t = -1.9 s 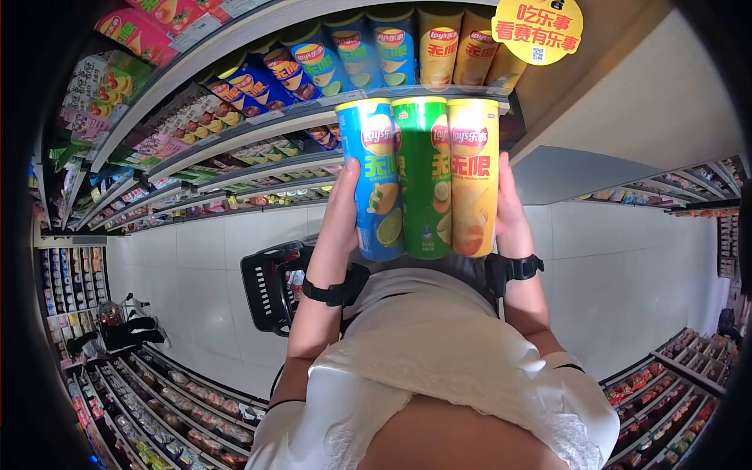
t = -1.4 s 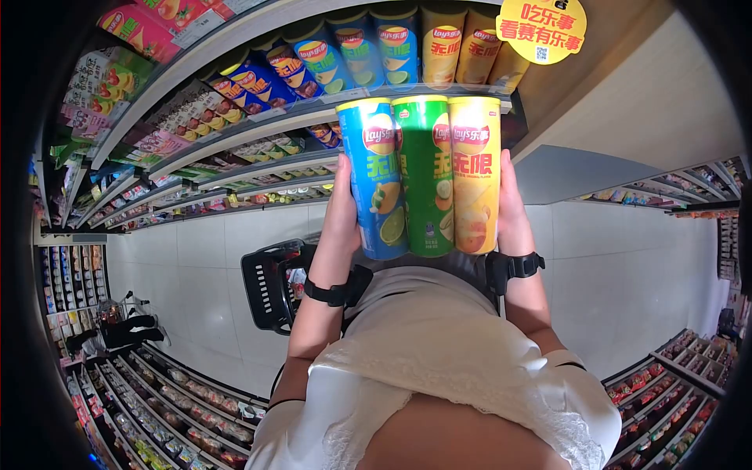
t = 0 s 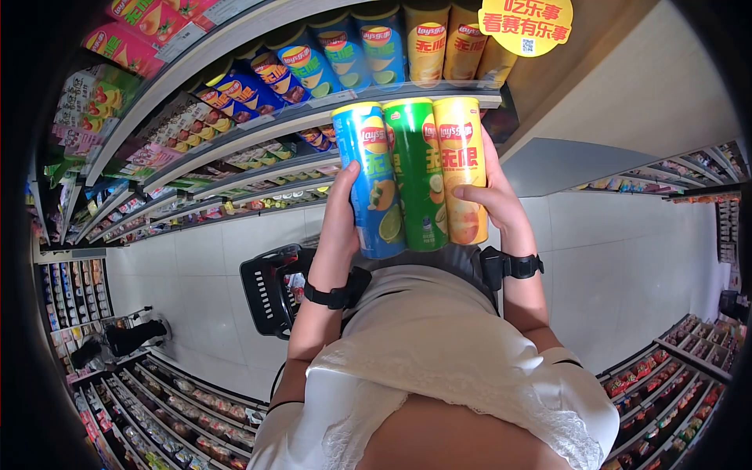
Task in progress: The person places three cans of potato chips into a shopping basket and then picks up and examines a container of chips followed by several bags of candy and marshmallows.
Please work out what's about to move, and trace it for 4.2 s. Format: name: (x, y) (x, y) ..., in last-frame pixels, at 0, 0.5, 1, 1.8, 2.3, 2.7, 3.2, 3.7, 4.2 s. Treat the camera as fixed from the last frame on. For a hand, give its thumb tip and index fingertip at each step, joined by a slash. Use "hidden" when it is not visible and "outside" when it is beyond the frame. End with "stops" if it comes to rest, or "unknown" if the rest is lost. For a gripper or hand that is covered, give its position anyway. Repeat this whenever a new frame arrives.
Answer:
three-pack of Lay's chip cans (blue, green, yellow): (414, 175) (413, 172) (360, 207) (225, 292) (284, 278) (269, 293) (269, 304) stops
black wheeled shopping basket: (276, 291) (276, 291) (276, 291) (276, 291) (276, 291) (276, 291) (276, 291) (263, 298) (263, 307)
left hand: (353, 163)/(379, 160) (346, 167)/(368, 156) (306, 226)/(293, 170) (223, 307)/(205, 308) (287, 296)/(273, 293) (277, 302)/(267, 311) (276, 290)/(282, 292) (270, 291)/(268, 299) (270, 306)/(266, 306)
right hand: (457, 192)/(473, 123) (459, 188)/(482, 117) (404, 229)/(411, 161) (359, 256)/(354, 236) (368, 342)/(369, 330) (371, 354)/(373, 341) (387, 362)/(393, 349) (419, 383)/(422, 382) (402, 355)/(406, 348)

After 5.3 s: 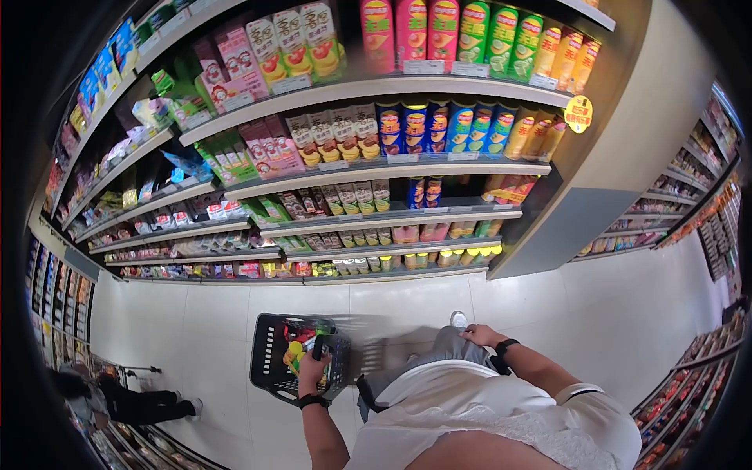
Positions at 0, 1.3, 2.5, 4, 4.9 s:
black wheeled shopping basket: (298, 356) (299, 356) (297, 352) (248, 321) (248, 321)
white and brown box of chips: (324, 137) (324, 137) (324, 137) (323, 142) (340, 206)
left hand: (329, 359)/(323, 356) (319, 348)/(310, 352) (321, 346)/(312, 350) (324, 137)/(312, 127) (310, 156)/(320, 157)
right hand: (462, 336)/(465, 333) (484, 350)/(485, 353) (484, 345)/(485, 348) (486, 326)/(484, 331) (366, 213)/(331, 220)

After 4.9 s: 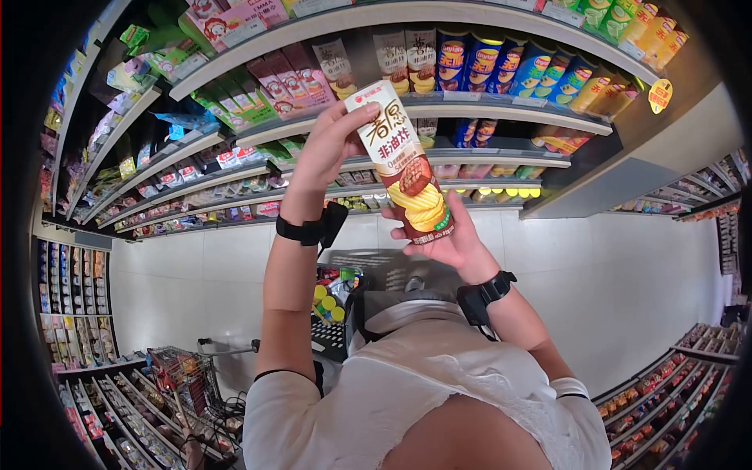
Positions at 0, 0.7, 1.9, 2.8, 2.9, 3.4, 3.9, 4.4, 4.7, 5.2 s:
black wheeled shopping basket: (335, 311) (335, 311) (335, 311) (335, 311) (335, 311) (335, 311) (335, 311) (305, 305) (298, 306) (270, 299)
white and brown box of chips: (399, 162) (404, 185) (374, 182) (318, 200) (316, 201) (271, 270) (322, 299) (325, 287) stops
left hand: (373, 105)/(382, 104) (424, 198)/(397, 151) (340, 162)/(398, 159) (297, 184)/(347, 159) (291, 183)/(343, 161) (290, 271)/(274, 264) (322, 296)/(316, 293) (349, 296)/(342, 299) (341, 297)/(336, 307) (299, 301)/(294, 302)
right hand: (449, 185)/(399, 190) (440, 226)/(407, 216) (416, 279)/(417, 234) (477, 319)/(480, 318) (474, 320)/(475, 317) (479, 312)/(480, 312) (476, 307)/(479, 309) (473, 314)/(476, 313) unknown

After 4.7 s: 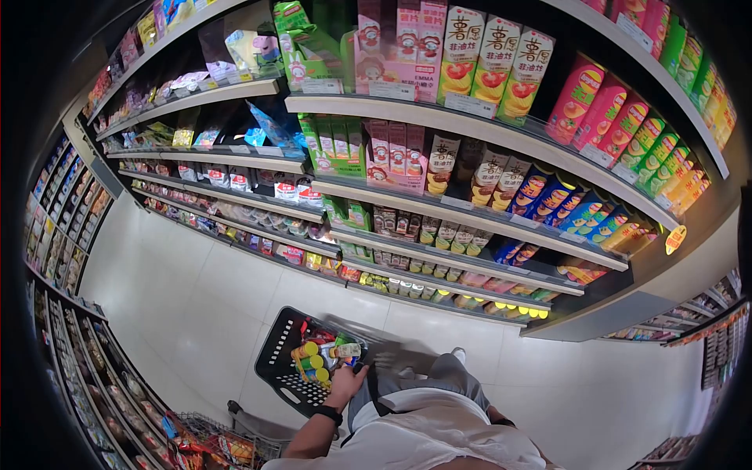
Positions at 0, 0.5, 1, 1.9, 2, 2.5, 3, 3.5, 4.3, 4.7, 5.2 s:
black wheeled shopping basket: (308, 360) (274, 340) (231, 306) (186, 240) (184, 234) (168, 221) (163, 217) (157, 214) stops
pink and blue bag of colorful candy: hidden hidden hidden (241, 129) (241, 129) (241, 129) (241, 129) (241, 129) (212, 121) (196, 116) (166, 171)
left hand: (367, 367)/(355, 375) (321, 358)/(313, 356) (269, 319)/(259, 322) (209, 259)/(203, 266) (204, 255)/(199, 260) (181, 234)/(177, 239) (172, 227)/(170, 229) (203, 136)/(205, 132) (213, 87)/(222, 84) (184, 113)/(187, 113) (150, 154)/(153, 158)

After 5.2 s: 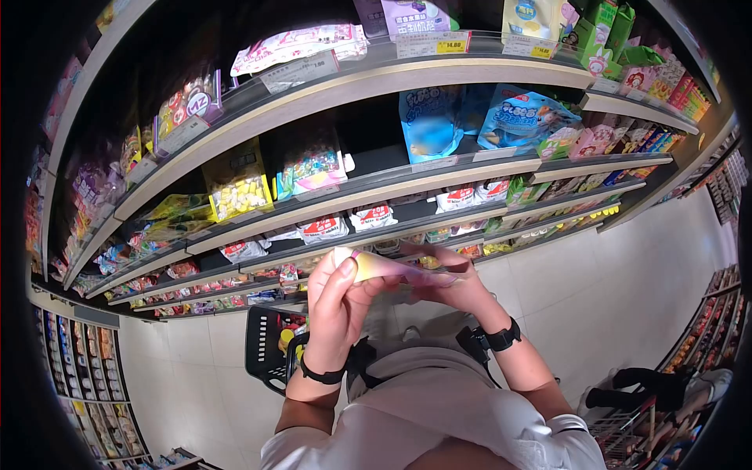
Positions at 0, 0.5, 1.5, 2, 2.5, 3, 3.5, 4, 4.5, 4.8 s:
pink and blue bag of colorful candy: (402, 269) (471, 289) (474, 266) (385, 242) (403, 256) (401, 240) (389, 230) (316, 163) stops
left hand: (343, 260)/(362, 264) (420, 162)/(395, 130) (432, 263)/(434, 241) (380, 279)/(379, 265) (392, 277)/(394, 267) (395, 284)/(395, 266) (377, 264)/(373, 250) (289, 163)/(281, 167) (290, 166)/(276, 157) (314, 180)/(305, 155)
right hand: (418, 289)/(420, 239) (489, 299)/(488, 288) (501, 272)/(494, 260) (417, 297)/(411, 274) (430, 292)/(425, 282) (429, 295)/(425, 288) (432, 295)/(427, 288) (445, 306)/(436, 293) (452, 313)/(444, 300) (445, 315)/(438, 301)

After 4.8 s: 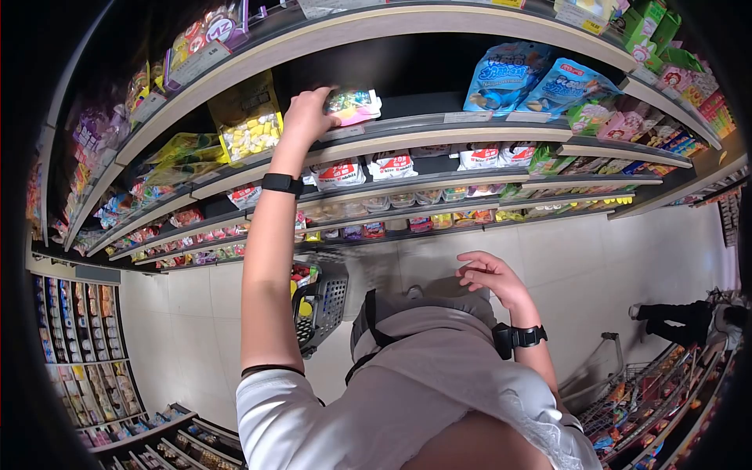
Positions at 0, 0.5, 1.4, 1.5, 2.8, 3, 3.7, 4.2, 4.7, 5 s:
left hand: (339, 119)/(331, 93) (345, 115)/(333, 100) (325, 119)/(325, 113) (325, 119)/(325, 113) (323, 115)/(324, 109) (322, 116)/(324, 109) (323, 117)/(323, 110) (322, 117)/(322, 109) (264, 164)/(243, 160) (185, 162)/(163, 162)
right hand: (468, 274)/(461, 259) (467, 267)/(461, 255) (491, 342)/(490, 345) (490, 342)/(489, 344) (496, 318)/(492, 315) stops

